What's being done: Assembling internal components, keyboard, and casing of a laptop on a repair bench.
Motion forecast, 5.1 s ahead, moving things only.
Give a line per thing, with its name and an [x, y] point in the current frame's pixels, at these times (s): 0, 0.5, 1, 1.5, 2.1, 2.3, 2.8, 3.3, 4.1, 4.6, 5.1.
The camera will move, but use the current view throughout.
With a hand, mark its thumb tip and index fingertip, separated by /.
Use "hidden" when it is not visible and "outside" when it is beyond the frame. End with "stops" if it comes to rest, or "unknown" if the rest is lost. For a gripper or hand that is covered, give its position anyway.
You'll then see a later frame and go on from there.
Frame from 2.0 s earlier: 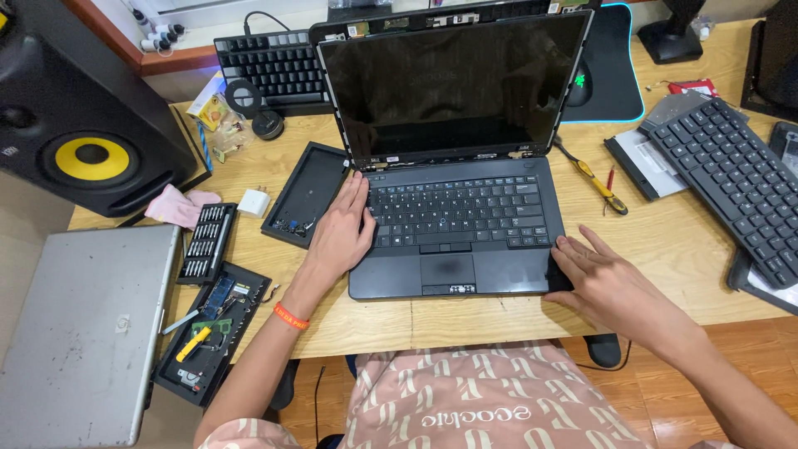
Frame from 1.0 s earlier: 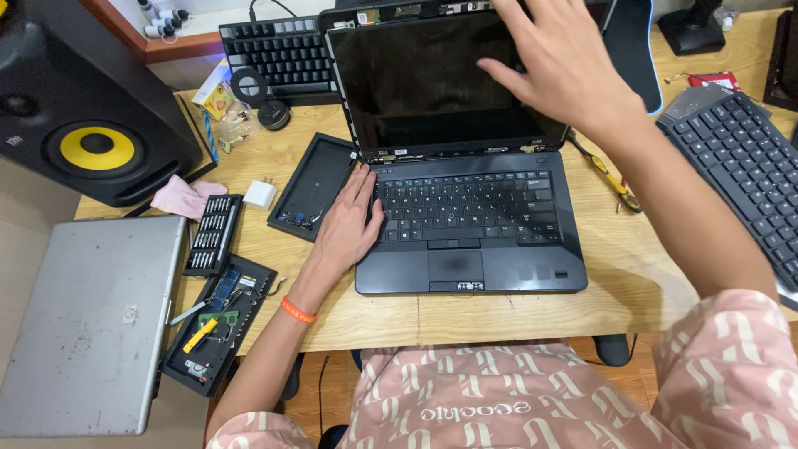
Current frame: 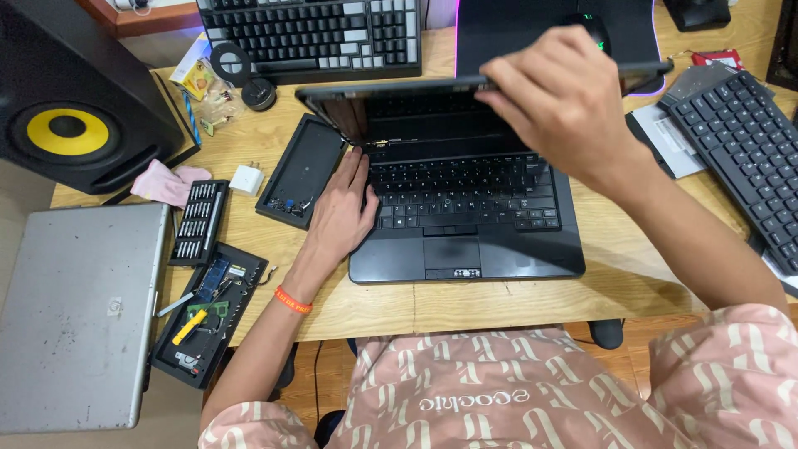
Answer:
black Dell laptop: [464, 181] [467, 195] [473, 197] [468, 203] [468, 201] [466, 202] [469, 200] [481, 179] [458, 173] [462, 187] [463, 186]
left hand: [369, 188]/[361, 157] [366, 191]/[368, 178] [338, 170]/[352, 156] [359, 171]/[360, 140] [403, 216]/[407, 175] [456, 283]/[458, 218] [454, 280]/[459, 226] [457, 230]/[445, 184] [425, 83]/[402, 95] [438, 109]/[419, 120] [407, 129]/[400, 109]
right hand: [482, 96]/[495, 76] [486, 187]/[489, 170] [490, 250]/[484, 230] [486, 284]/[478, 259] [490, 289]/[475, 263] [514, 224]/[506, 212] [585, 132]/[591, 111] [562, 168]/[559, 108] [557, 172]/[556, 152] [543, 158]/[557, 158] [538, 157]/[560, 169]

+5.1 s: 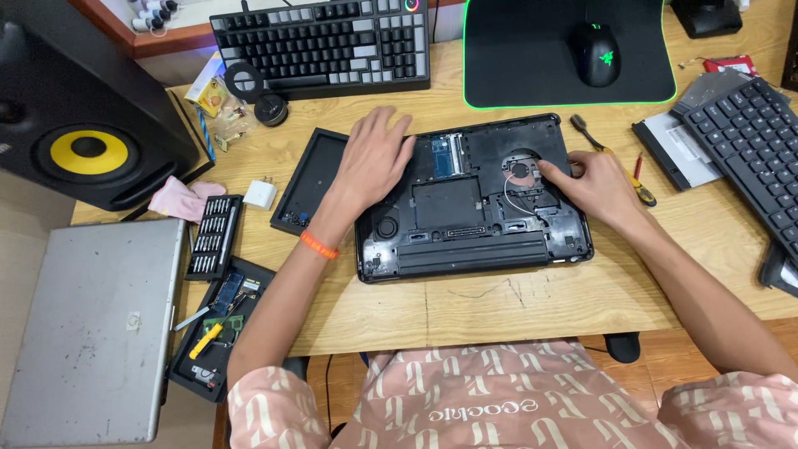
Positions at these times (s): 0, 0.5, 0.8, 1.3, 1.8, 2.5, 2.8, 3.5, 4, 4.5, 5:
black Dell laptop: [468, 197] [468, 203] [466, 198] [468, 202] [452, 195] stops
long black laptop battery: [473, 256] [473, 256] [473, 256] [474, 257] [455, 256] [457, 257] [459, 260] [430, 197] [408, 189] [400, 187] [405, 194]
yellow and black toothbrush: [611, 158] [611, 158] [611, 158] [611, 158] [611, 158] [611, 158] [611, 158] [605, 151] [508, 205] [448, 199] [468, 139]
left hand: [410, 143]/[404, 124] [396, 162]/[397, 137] [448, 231]/[444, 183] [453, 283]/[452, 230] [450, 272]/[447, 229] [443, 263]/[447, 233] [442, 271]/[448, 238] [410, 215]/[419, 211] [392, 180]/[412, 206] [383, 183]/[416, 196] [388, 187]/[416, 208]
right hand: [541, 167]/[565, 178] [547, 171]/[565, 174] [493, 276]/[477, 214] [485, 284]/[466, 231] [484, 269]/[465, 231] [485, 257]/[471, 232] [486, 269]/[470, 233] [598, 153]/[604, 136] [523, 217]/[505, 205] [460, 205]/[444, 204] [477, 148]/[462, 145]

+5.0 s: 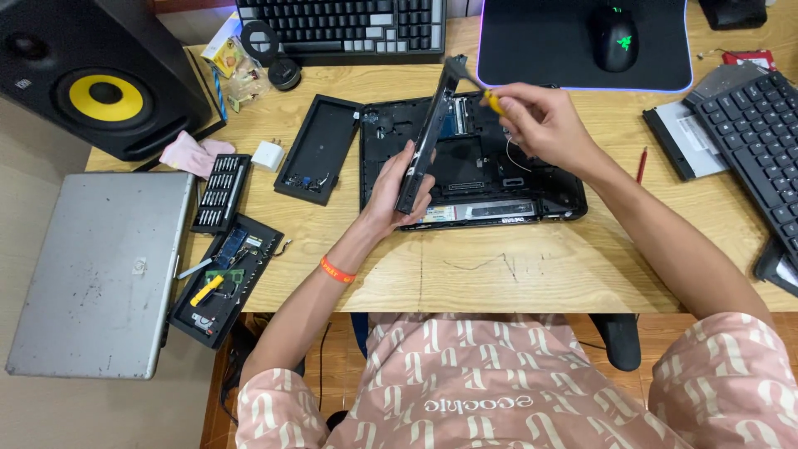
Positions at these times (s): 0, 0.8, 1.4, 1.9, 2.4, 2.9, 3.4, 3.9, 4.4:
long black laptop battery: [428, 135] [435, 133] [359, 111] [361, 115] [360, 114] [361, 119] [351, 117] [342, 110] [354, 114]
yellow and black toothbrush: [491, 99] [462, 184] [462, 210] [541, 181] [454, 154] [491, 110] [464, 122] [389, 164] [538, 202]
left hand: [407, 140]/[432, 164] [407, 138]/[439, 159] [347, 124]/[373, 151] [345, 122]/[371, 152] [345, 123]/[371, 150] [346, 128]/[372, 155] [339, 128]/[365, 153] [329, 125]/[356, 152] [345, 129]/[367, 143]
right hand: [501, 106]/[485, 103] [468, 185]/[457, 196] [471, 214]/[470, 210] [545, 187]/[553, 179] [459, 154]/[474, 148] [495, 112]/[516, 114] [469, 125]/[497, 130] [393, 166]/[422, 166] [546, 210]/[544, 196]

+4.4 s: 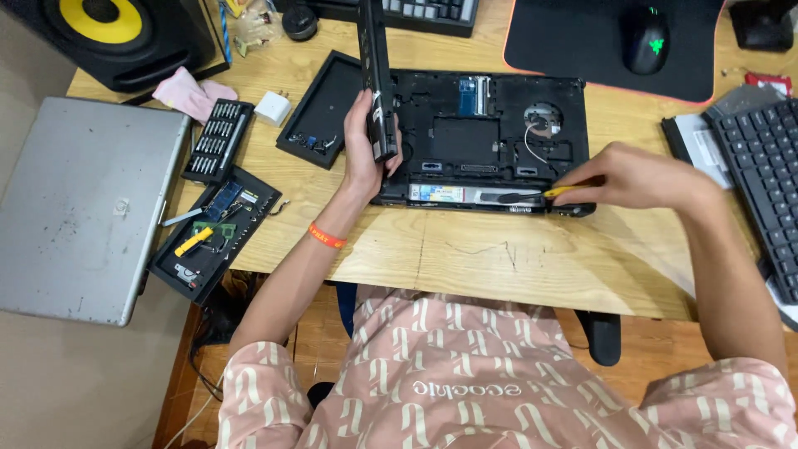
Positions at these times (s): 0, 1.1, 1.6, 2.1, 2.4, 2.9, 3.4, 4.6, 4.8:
long black laptop battery: [377, 75] [511, 197] [510, 204] [512, 204] [511, 214] [504, 208] [500, 201] [500, 208] [503, 198]
yellow and black toothbrush: [554, 192] [684, 144] stops
left hand: [365, 90]/[386, 109] [455, 204]/[489, 179] [461, 215]/[486, 188] [474, 224]/[486, 183] [455, 239]/[465, 204] [442, 236]/[444, 189] [421, 217]/[416, 170] [428, 226]/[436, 194] [431, 223]/[437, 189]
right hand: [563, 201]/[560, 187] [569, 214]/[561, 151] [554, 234]/[543, 177] [550, 236]/[546, 190] [555, 242]/[544, 196] [546, 238]/[544, 195] [547, 236]/[540, 196] [568, 239]/[569, 199] [566, 229]/[570, 188]

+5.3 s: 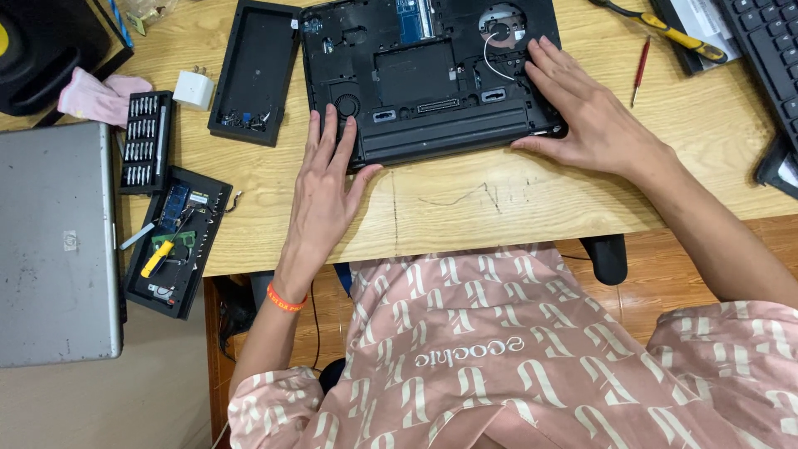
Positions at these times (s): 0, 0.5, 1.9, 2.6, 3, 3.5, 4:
black Dell laptop: [433, 75] [424, 64] [433, 66] [433, 156] [398, 179] [399, 175] [415, 211]
long black laptop battery: [446, 135] [444, 223] stops
silver HP laptop: [54, 243] [54, 243] [54, 243] [54, 243] [54, 243] outside [19, 244]
left hand: [379, 171]/[350, 122] [370, 156]/[345, 109] [315, 83]/[298, 59] [346, 209]/[313, 171] outside outside/[10, 325] [1, 325]/[14, 308]
right hand: [516, 155]/[530, 66] [506, 137]/[523, 55] [495, 72]/[493, 17] [505, 190]/[505, 111] [468, 266]/[440, 162] [467, 266]/[442, 186] [470, 287]/[417, 220]

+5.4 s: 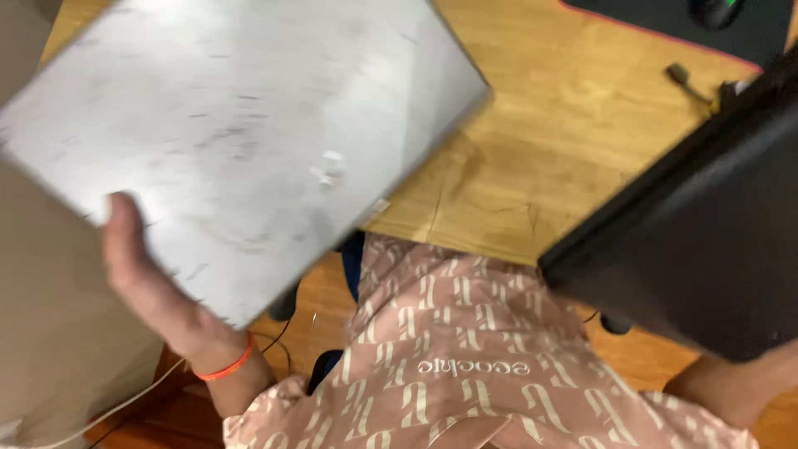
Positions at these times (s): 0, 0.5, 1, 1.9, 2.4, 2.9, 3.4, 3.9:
black Dell laptop: hidden hidden [661, 209] [525, 170] [205, 166] [99, 197] [69, 149] [96, 99]
silver HP laptop: [249, 131] [520, 156] [478, 154] [488, 129] stops
left hand: [121, 210]/[144, 180] [401, 148]/[416, 158] [400, 126]/[418, 134] [425, 222]/[429, 217] [146, 228]/[176, 208] [51, 245]/[63, 232] [34, 190]/[40, 177] [77, 136]/[97, 136]

